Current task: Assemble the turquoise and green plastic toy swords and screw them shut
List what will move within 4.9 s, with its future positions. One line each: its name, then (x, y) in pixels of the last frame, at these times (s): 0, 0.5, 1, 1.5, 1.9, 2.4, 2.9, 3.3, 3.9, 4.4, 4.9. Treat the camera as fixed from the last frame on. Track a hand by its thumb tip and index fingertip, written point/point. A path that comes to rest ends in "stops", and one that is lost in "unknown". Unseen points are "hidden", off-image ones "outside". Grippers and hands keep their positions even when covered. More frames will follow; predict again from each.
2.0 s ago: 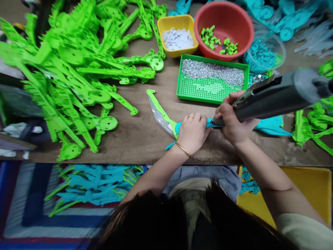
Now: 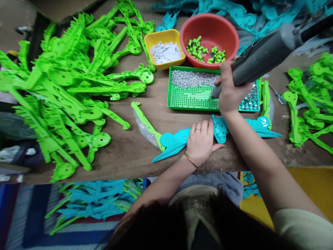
grey electric screwdriver: (260, 59) (295, 93) (294, 130) (293, 56) (260, 52) (301, 109) (285, 87) (262, 45) (255, 47) (315, 105) (298, 103)
turquoise and green toy sword: (220, 129) (219, 129) (220, 129) (211, 134) stops
left hand: (222, 145)/(211, 121) (223, 145)/(212, 119) (222, 143)/(211, 120) (221, 147)/(206, 121) (222, 134)/(210, 124) (221, 134)/(211, 123) (221, 134)/(211, 122) (222, 135)/(212, 124) (221, 129)/(211, 115) (207, 118)/(205, 108) (219, 133)/(214, 122)
right hand: (227, 62)/(227, 64) (277, 81)/(285, 68) (244, 130)/(251, 116) (249, 57)/(244, 61) (224, 61)/(228, 62) (260, 104)/(271, 95) (242, 93)/(250, 88) (224, 53)/(228, 53) (225, 52)/(227, 56) (269, 104)/(280, 94) (246, 107)/(253, 102)

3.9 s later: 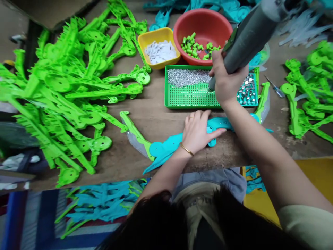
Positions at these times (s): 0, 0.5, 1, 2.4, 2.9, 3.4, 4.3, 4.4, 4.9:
grey electric screwdriver: (249, 40) (311, 95) (294, 94) (316, 109) (312, 70) (265, 46) outside (331, 105) (329, 102)
turquoise and green toy sword: (210, 130) (209, 130) (209, 129) (201, 131) (201, 132) (200, 132) (199, 130) (199, 129) (195, 133)
left hand: (221, 126)/(209, 112) (205, 115)/(203, 106) (219, 129)/(213, 119) (211, 129)/(204, 120) (213, 129)/(206, 120) (213, 129)/(205, 121) (209, 127)/(202, 120) (209, 127)/(202, 120) (245, 140)/(242, 119)
right hand: (219, 48)/(222, 51) (266, 97)/(276, 87) (243, 102)/(250, 96) (262, 112)/(274, 100) (253, 76)/(267, 65) (225, 55)/(227, 51) (280, 104)/(288, 98) (273, 106)/(282, 99) (276, 103)/(283, 100)

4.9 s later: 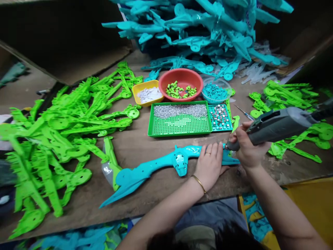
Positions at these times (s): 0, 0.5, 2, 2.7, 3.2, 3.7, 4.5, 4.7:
grey electric screwdriver: (272, 127) (211, 96) (303, 162) (302, 156) (301, 151) (228, 101) (211, 103) (212, 104)
turquoise and green toy sword: (180, 160) (177, 158) (177, 154) stops
left hand: (230, 165)/(223, 143) (226, 169)/(214, 148) (223, 163)/(215, 141) (222, 162)/(215, 141) (225, 155)/(222, 151) (208, 152)/(197, 143) stops
right hand: (235, 130)/(242, 126) (190, 99)/(194, 100) (264, 156)/(279, 144) unknown

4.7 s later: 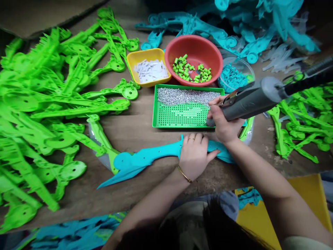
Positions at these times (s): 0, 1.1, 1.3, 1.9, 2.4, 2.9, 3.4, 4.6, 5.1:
grey electric screwdriver: (249, 101) outside outside (238, 82) outside outside (324, 103) outside outside
turquoise and green toy sword: (187, 148) (185, 149) (185, 149) (187, 150) (184, 149) (186, 149) (177, 152) (184, 152) (183, 152)
left hand: (219, 151)/(207, 140) (229, 161)/(226, 139) (228, 159)/(225, 140) (225, 160)/(222, 143) (228, 163)/(226, 137) (235, 157)/(231, 137) (226, 167)/(225, 144) (238, 179)/(236, 151) (238, 169)/(238, 148)
right hand: (212, 106)/(213, 104) (272, 161)/(278, 150) (272, 150)/(279, 140) (207, 85)/(209, 85) (293, 110)/(287, 96) (273, 148)/(274, 140) (259, 92)/(251, 96) (303, 133)/(310, 128) (280, 130)/(284, 125)

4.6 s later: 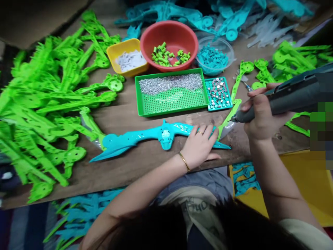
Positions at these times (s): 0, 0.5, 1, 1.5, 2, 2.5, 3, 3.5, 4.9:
grey electric screwdriver: (291, 96) (287, 94) (212, 39) (192, 50) (318, 73) (303, 71) (294, 75) (255, 37) (255, 37)
turquoise and green toy sword: (166, 135) (166, 135) (163, 142) (164, 142) (160, 140) (162, 140) (162, 141) (150, 171) (195, 236)
left hand: (220, 157)/(217, 130) (221, 148)/(220, 128) (217, 160)/(219, 138) (216, 160)/(218, 140) (216, 159)/(218, 137) (217, 158)/(217, 136) (212, 155)/(217, 138) (219, 179)/(233, 169) unknown
right hand: (258, 94)/(267, 89) (245, 98)/(251, 93) (182, 50)/(190, 51) (170, 55)/(180, 60) (285, 66)/(290, 68) (263, 78)/(266, 77) (232, 92)/(237, 80) (245, 196)/(251, 184) (150, 236)/(120, 237)

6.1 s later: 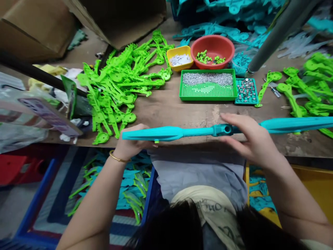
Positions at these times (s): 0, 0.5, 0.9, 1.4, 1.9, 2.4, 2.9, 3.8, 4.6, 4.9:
turquoise and green toy sword: (223, 130) (219, 134) (221, 122) (216, 127) (214, 110) (195, 98) (192, 110) (208, 121) (221, 126) (246, 128)
left hand: (156, 140)/(151, 136) (251, 147)/(259, 130) (245, 141)/(250, 126) (269, 143)/(265, 126) (299, 124)/(284, 109) (247, 124)/(258, 111) (231, 132)/(238, 122) (233, 133)/(233, 124) (122, 112)/(115, 102) (165, 136)/(153, 129)
right hand: (223, 139)/(222, 121) (305, 137)/(319, 125) (309, 127)/(296, 126) (325, 134)/(319, 126) (287, 140)/(292, 122) (282, 124)/(262, 116) (273, 138)/(278, 133) (253, 134)/(253, 120) (243, 135)/(238, 124) (208, 141)/(205, 126)

